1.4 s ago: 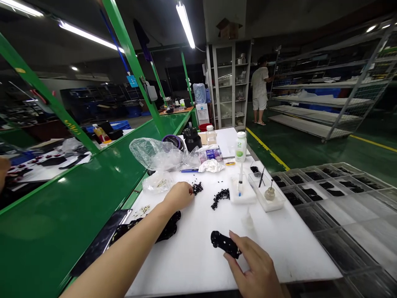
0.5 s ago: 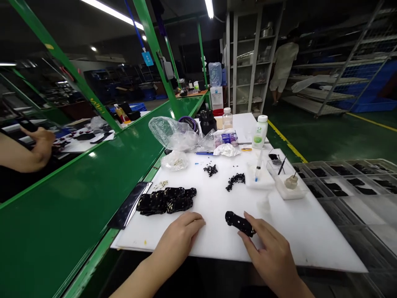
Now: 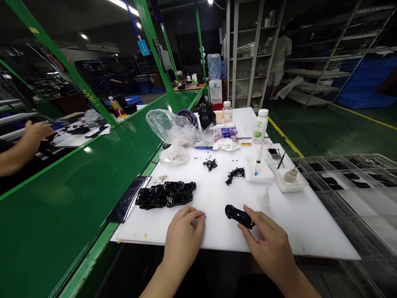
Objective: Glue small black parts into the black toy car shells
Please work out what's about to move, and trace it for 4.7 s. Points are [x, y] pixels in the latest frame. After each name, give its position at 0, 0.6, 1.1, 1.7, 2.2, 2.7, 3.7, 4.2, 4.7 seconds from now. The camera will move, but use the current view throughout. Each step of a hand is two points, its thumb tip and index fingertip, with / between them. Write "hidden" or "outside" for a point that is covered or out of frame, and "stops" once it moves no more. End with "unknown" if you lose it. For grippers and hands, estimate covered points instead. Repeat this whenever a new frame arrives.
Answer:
black toy car shell: [239, 216] [240, 216] [239, 217] [239, 217] [240, 217] [241, 216] [242, 215] [248, 228] [246, 230]
small black part: [204, 217] [208, 221] [208, 223] [209, 225] [208, 225] [208, 225] [219, 222] [227, 220] [224, 222]
left hand: [202, 216]/[206, 219] [202, 223]/[209, 221] [204, 230]/[214, 224] [205, 225]/[208, 225] [208, 224]/[213, 228] [212, 223]/[216, 220] [216, 222]/[220, 222] [227, 216]/[221, 207] [224, 218]/[219, 209]
right hand: [245, 224]/[243, 207] [245, 225]/[244, 207] [245, 225]/[244, 208] [245, 225]/[243, 208] [246, 225]/[243, 208] [246, 224]/[244, 207] [248, 224]/[249, 208] [253, 238]/[255, 219] [252, 242]/[254, 224]

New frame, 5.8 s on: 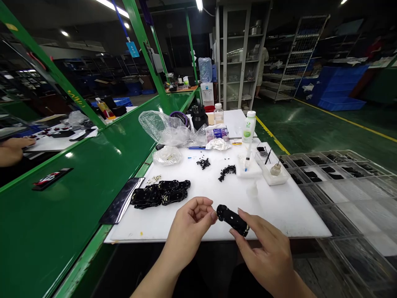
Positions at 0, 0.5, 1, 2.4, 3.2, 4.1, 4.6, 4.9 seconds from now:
black toy car shell: [233, 219] [231, 222] [231, 221] [226, 216] [224, 213] [212, 203] stops
thin metal stick: [279, 161] [279, 161] [279, 161] [279, 161] [279, 161] [277, 159] [236, 181] [198, 201]
left hand: [218, 211]/[213, 205] [217, 214]/[213, 208] [217, 214]/[211, 212] [214, 208]/[211, 209] [213, 206]/[208, 206] [201, 198]/[200, 198] stops
right hand: [239, 230]/[239, 212] [238, 231]/[236, 214] [236, 231]/[235, 213] [228, 225]/[230, 208] [227, 226]/[228, 206] [276, 158]/[280, 160] unknown

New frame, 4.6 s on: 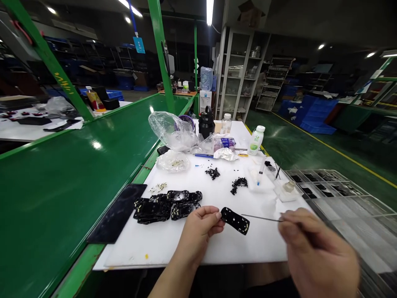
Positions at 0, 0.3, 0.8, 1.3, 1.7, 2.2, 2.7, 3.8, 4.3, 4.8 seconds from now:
thin metal stick: [268, 197] [239, 218] [239, 217] [239, 215] [353, 195] [305, 174] [303, 175] [297, 177] stops

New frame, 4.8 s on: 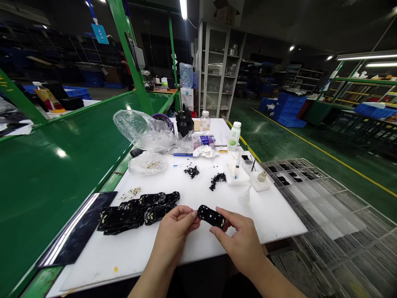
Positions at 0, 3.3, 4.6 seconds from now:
white squeeze glue bottle: [245, 196] [245, 196] [230, 174]
right hand: [214, 227]/[214, 208] [243, 199]/[244, 189] [228, 168]/[225, 163]

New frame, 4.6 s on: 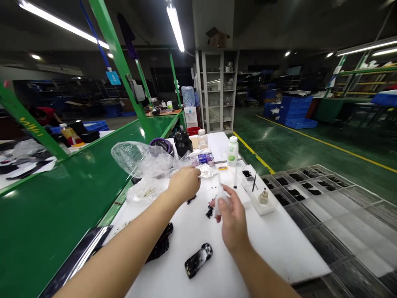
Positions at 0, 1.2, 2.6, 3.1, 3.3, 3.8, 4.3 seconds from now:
white squeeze glue bottle: [221, 202] [217, 209] [221, 207] [232, 201] [231, 199] [220, 207] [240, 189]
crumpled white tissue: [207, 171] [214, 186] [219, 185] [206, 146] hidden hidden hidden
left hand: [199, 178]/[199, 177] [213, 179]/[207, 186] [219, 180]/[216, 189] [209, 149]/[206, 149] unknown
right hand: [218, 196]/[218, 187] [214, 212]/[211, 192] [217, 209]/[215, 189] [230, 203]/[231, 186] [231, 200]/[232, 186] [218, 206]/[220, 195] [239, 185]/[233, 189]

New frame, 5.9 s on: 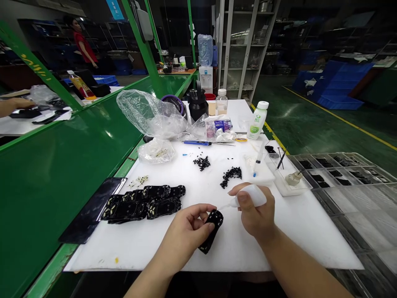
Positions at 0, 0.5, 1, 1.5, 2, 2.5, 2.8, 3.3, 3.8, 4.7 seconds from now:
black toy car shell: [210, 230] [211, 230] [211, 230] [209, 230] [208, 229] [209, 229] [209, 230] [218, 221] [222, 229] [231, 235]
white squeeze glue bottle: [251, 197] [251, 196] [251, 195] [259, 198] [256, 199] [257, 198] [257, 197] [250, 174] [237, 182] [264, 193]
left hand: [216, 224]/[217, 212] [217, 225]/[217, 212] [216, 225]/[217, 211] [213, 222]/[214, 209] [214, 222]/[214, 209] [214, 221]/[214, 208] [214, 222]/[214, 208] [215, 218]/[208, 196] [213, 237]/[211, 213] [228, 173]/[224, 172]
right hand: [237, 191]/[230, 199] [237, 190]/[230, 199] [237, 189]/[231, 197] [245, 192]/[237, 202] [242, 193]/[236, 203] [242, 192]/[236, 203] [243, 192]/[237, 200] [241, 173]/[238, 161] [235, 181]/[234, 174] [255, 185]/[255, 182]

